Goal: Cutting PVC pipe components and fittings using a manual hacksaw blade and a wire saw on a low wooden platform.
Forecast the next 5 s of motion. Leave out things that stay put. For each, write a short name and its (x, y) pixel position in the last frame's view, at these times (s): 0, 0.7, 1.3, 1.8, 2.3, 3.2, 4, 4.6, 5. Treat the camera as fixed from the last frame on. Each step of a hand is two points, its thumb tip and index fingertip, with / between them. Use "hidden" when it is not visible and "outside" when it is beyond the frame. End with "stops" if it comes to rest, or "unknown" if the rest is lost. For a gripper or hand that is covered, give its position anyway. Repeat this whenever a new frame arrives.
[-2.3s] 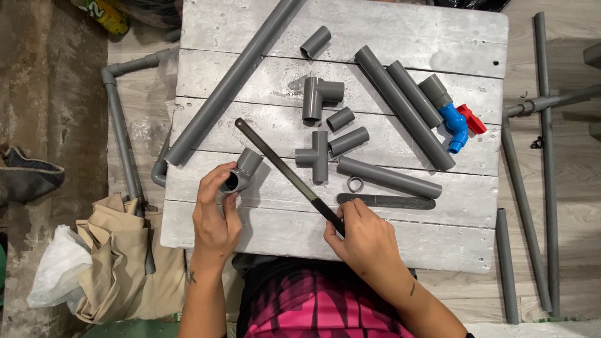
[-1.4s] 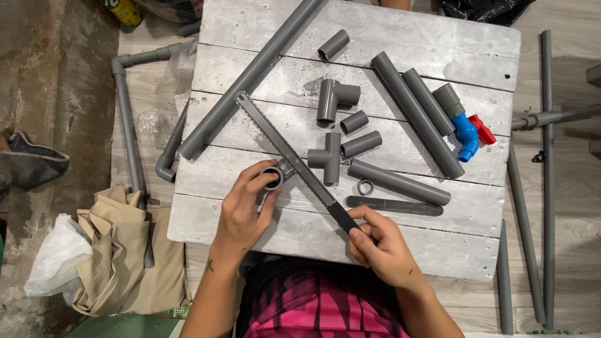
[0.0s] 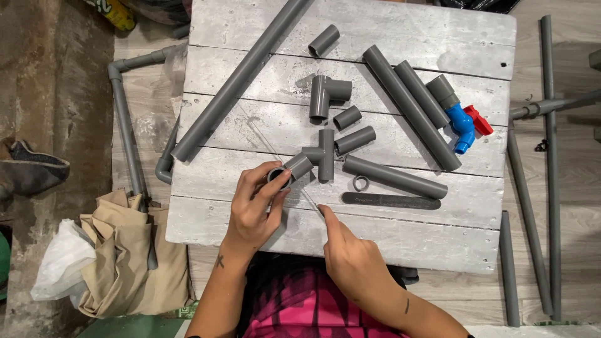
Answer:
hacksaw blade with black taped grip: (295, 182) (295, 175) (293, 172) (299, 177) (300, 185) (302, 193) (299, 184) (305, 193) (278, 152)
grey PVC elbow fitting: (289, 173) (290, 171) (289, 167) (291, 167) (280, 158) stops
left hand: (285, 189)/(290, 171) (280, 189)/(289, 170) (281, 182)/(288, 164) (284, 180)/(292, 165) (276, 170)/(279, 153) (271, 171)/(273, 154) (274, 171)/(278, 153) stops
right hand: (332, 240)/(323, 205) (337, 244)/(326, 205) (331, 243)/(323, 200) (332, 245)/(323, 202) (344, 254)/(335, 213) (344, 260)/(335, 223) (340, 249)/(332, 222) (347, 256)/(339, 233) (313, 206)/(313, 189)

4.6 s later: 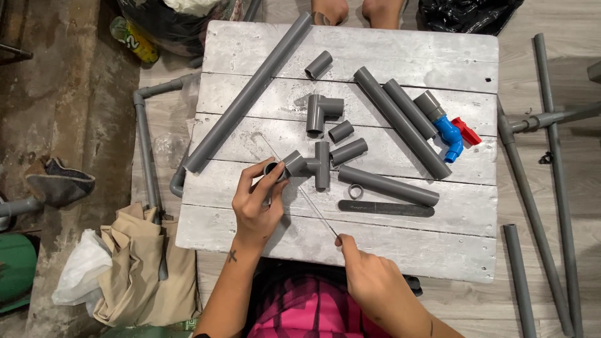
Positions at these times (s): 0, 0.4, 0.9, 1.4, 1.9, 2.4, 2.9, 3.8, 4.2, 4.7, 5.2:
hacksaw blade with black taped grip: (311, 204) (286, 165) (311, 202) (291, 173) (306, 191) (302, 185) (279, 154) (283, 160) (316, 202) (298, 178) (297, 175)
right hand: (352, 266)/(344, 243) (318, 216)/(318, 200) (349, 262)/(340, 239) (322, 224)/(322, 212) (342, 251)/(336, 233) (336, 241)/(332, 224) (317, 209)/(309, 202) (312, 209)/(314, 190) (348, 255)/(345, 243) (330, 234)/(331, 223) (329, 229)/(329, 219)

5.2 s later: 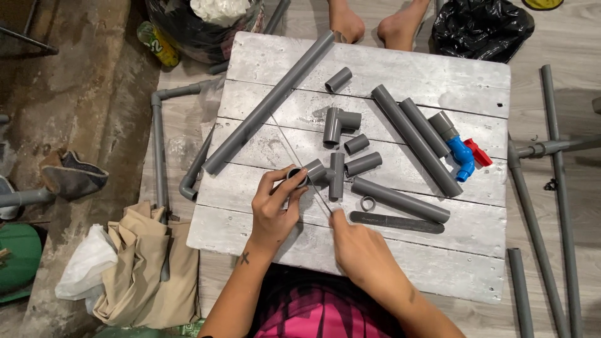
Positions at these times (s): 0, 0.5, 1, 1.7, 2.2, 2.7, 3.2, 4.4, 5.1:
hacksaw blade with black taped grip: (312, 181) (338, 216) (295, 156) (359, 224) (367, 222) (378, 212) (367, 191) (328, 201) (319, 192)
right hand: (339, 237)/(340, 227) (369, 273)/(365, 265) (330, 209)/(326, 204) (403, 272)/(393, 264) (418, 268)/(411, 262) (446, 267)/(426, 255) (402, 232)/(398, 220) (357, 261)/(353, 233) (344, 248)/(345, 232)

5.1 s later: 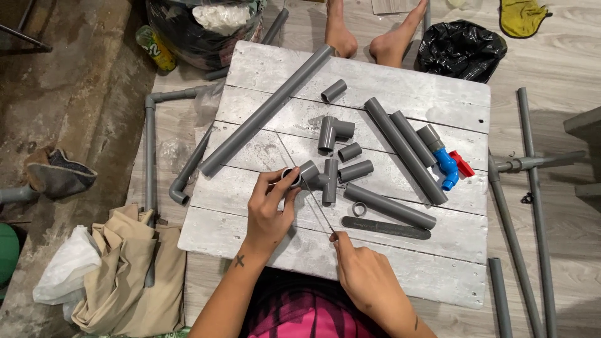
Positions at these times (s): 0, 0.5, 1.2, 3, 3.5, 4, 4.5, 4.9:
hacksaw blade with black taped grip: (314, 199) (323, 213) (326, 217) (328, 210) (328, 214) (325, 209) (307, 187) (319, 209)
left hand: (295, 190)/(299, 168) (298, 190)/(302, 170) (297, 188)/(301, 168) (461, 336)/(497, 332) (315, 184)/(317, 161) (301, 177)/(301, 157) (295, 175)/(297, 161) (295, 175)/(296, 161)
right hand: (338, 254)/(338, 238) (344, 265)/(347, 253) (347, 266)/(349, 260) (351, 255)/(348, 239) (354, 256)/(351, 239) (354, 258)/(354, 237) (333, 239)/(333, 225) (343, 259)/(349, 253)

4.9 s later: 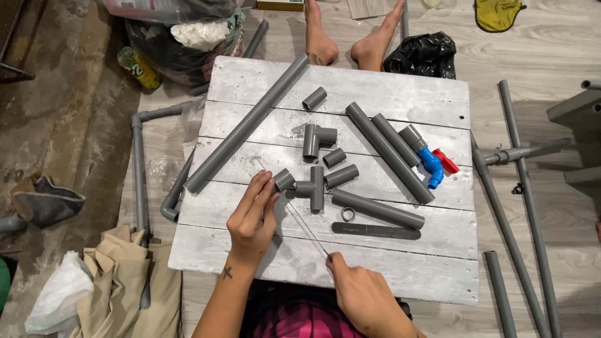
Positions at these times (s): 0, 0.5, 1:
hacksaw blade with black taped grip: (305, 223) (285, 196) (297, 214)
right hand: (332, 273)/(338, 266) (311, 240)/(313, 233) (319, 256)/(327, 244)

